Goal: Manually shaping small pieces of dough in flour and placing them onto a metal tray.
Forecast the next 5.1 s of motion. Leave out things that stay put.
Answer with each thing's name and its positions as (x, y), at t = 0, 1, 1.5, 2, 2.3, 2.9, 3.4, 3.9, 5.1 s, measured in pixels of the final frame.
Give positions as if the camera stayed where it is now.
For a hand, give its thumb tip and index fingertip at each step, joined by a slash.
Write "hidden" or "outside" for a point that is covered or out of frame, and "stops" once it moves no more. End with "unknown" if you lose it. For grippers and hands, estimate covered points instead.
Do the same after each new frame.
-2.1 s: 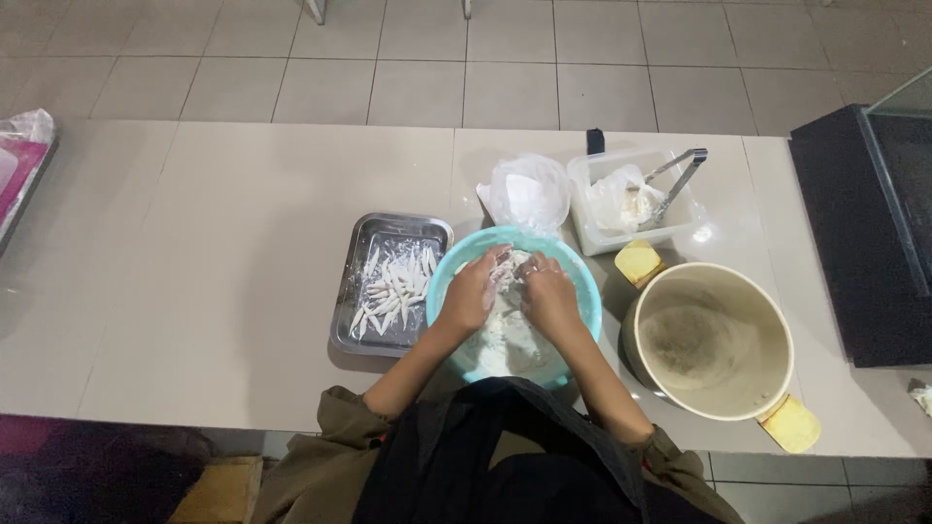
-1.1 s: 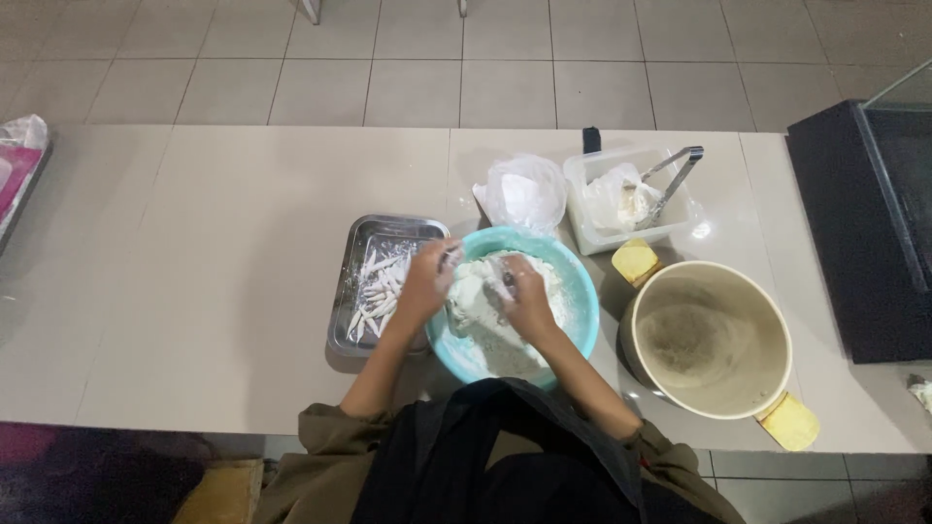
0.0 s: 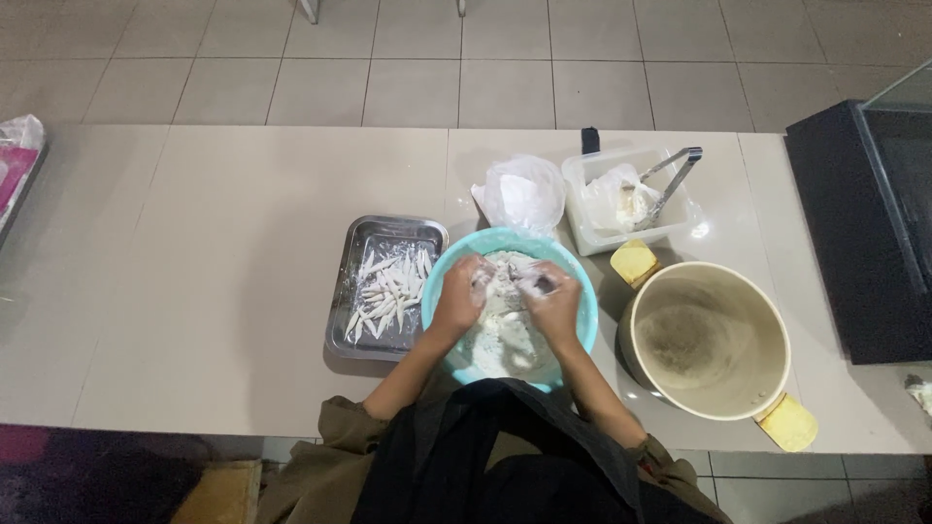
small white dough piece: (484, 275) hidden hidden hidden (500, 295) hidden hidden hidden hidden
small white dough piece: hidden hidden hidden hidden hidden hidden hidden (464, 292) (486, 289)
left hand: (482, 281)/(488, 265) (483, 254)/(507, 224) (481, 256)/(498, 222) (496, 268)/(517, 237) (489, 263)/(515, 270) (402, 247)/(385, 234) (441, 280)/(450, 261) (454, 300)/(470, 269) (487, 289)/(491, 285)
right hand: (519, 288)/(518, 275) (531, 263)/(533, 236) (534, 255)/(540, 233) (505, 277)/(509, 239) (511, 270)/(529, 226) (479, 314)/(461, 285) (461, 320)/(443, 300) (475, 313)/(466, 292) (491, 299)/(491, 285)

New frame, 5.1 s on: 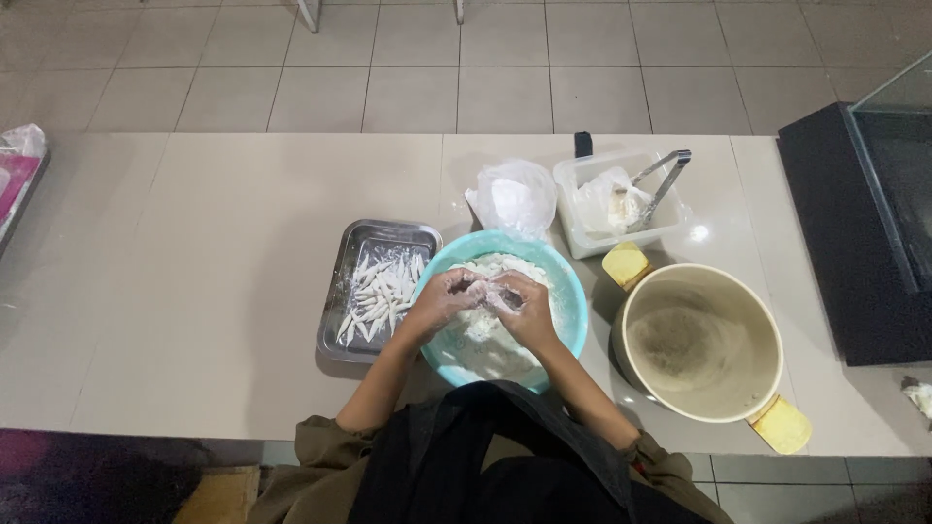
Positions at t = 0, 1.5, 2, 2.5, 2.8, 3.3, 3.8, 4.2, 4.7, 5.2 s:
small white dough piece: (482, 290) hidden hidden (448, 280) hidden hidden hidden hidden hidden hidden
small white dough piece: hidden hidden hidden hidden hidden (458, 274) (479, 278) (486, 283) (487, 288) (490, 274)
left hand: (482, 290)/(487, 286) (465, 267)/(481, 233) (455, 256)/(482, 241) (433, 251)/(458, 246) (381, 244)/(373, 239) (460, 265)/(465, 250) (482, 283)/(487, 273) (488, 287)/(493, 277) (485, 289)/(487, 283) (478, 254)/(491, 237)
right hand: (487, 300)/(487, 286) (506, 254)/(504, 242) (493, 275)/(511, 243) (500, 261)/(500, 241) (459, 313)/(448, 283) (471, 300)/(465, 273) (494, 295)/(494, 276) (492, 294)/(492, 277) (489, 297)/(493, 285) (502, 292)/(495, 275)

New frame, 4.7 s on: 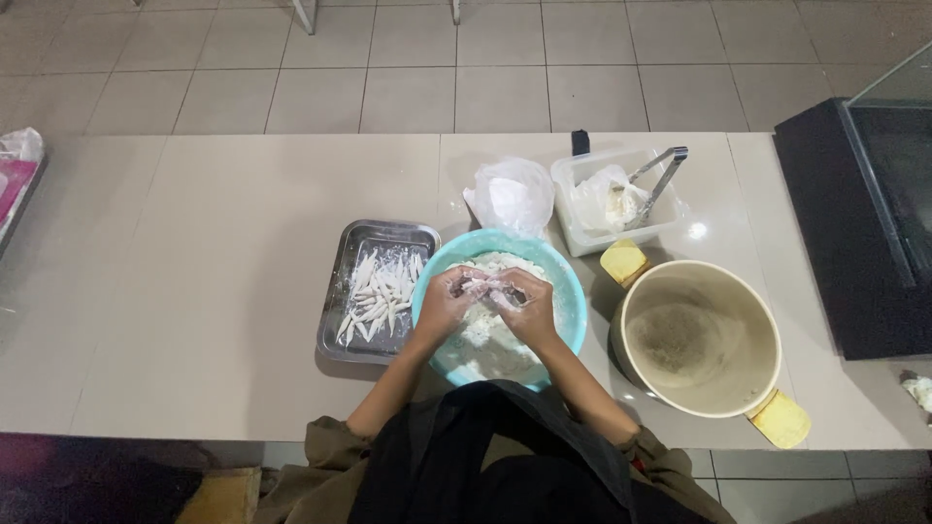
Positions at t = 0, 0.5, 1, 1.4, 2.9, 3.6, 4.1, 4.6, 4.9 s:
left hand: (484, 287)/(486, 280) (477, 251)/(490, 235) (483, 254)/(508, 233) (466, 249)/(491, 226) (418, 251)/(415, 234) (479, 277)/(484, 267) (483, 287)/(483, 274) (480, 271)/(477, 264) (482, 247)/(501, 241)
right hand: (488, 295)/(492, 282) (501, 289)/(494, 272) (522, 253)/(532, 222) (498, 265)/(527, 228) (466, 308)/(445, 282) (483, 287)/(487, 265) (488, 294)/(489, 274) (502, 285)/(509, 269) (503, 290)/(498, 267)

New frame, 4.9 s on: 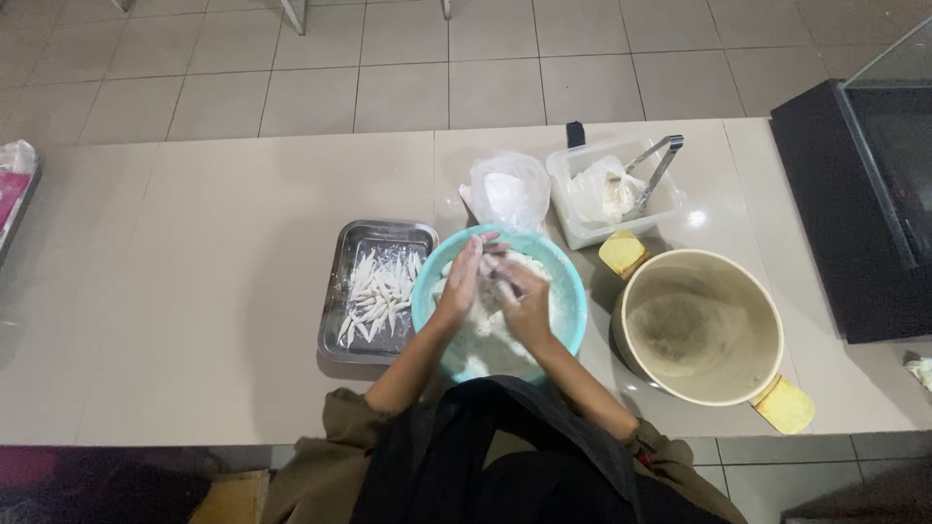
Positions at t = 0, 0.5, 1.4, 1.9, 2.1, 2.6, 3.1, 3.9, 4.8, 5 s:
small white dough piece: hidden hidden hidden hidden hidden hidden hidden (474, 266) (511, 263) (517, 256)
left hand: (475, 243)/(495, 236) (460, 235)/(475, 204) (474, 261)/(483, 220) (470, 253)/(494, 224) (475, 255)/(503, 229) (378, 234)/(389, 229) (415, 250)/(411, 233) (474, 263)/(482, 256) (466, 286)/(474, 276) (466, 281)/(471, 277)
right hand: (498, 285)/(491, 262) (518, 242)/(522, 212) (491, 243)/(508, 205) (485, 247)/(499, 207) (464, 270)/(466, 224) (474, 269)/(469, 246) (472, 291)/(458, 277) (482, 281)/(483, 267) (510, 266)/(510, 252) (517, 263)/(512, 247)

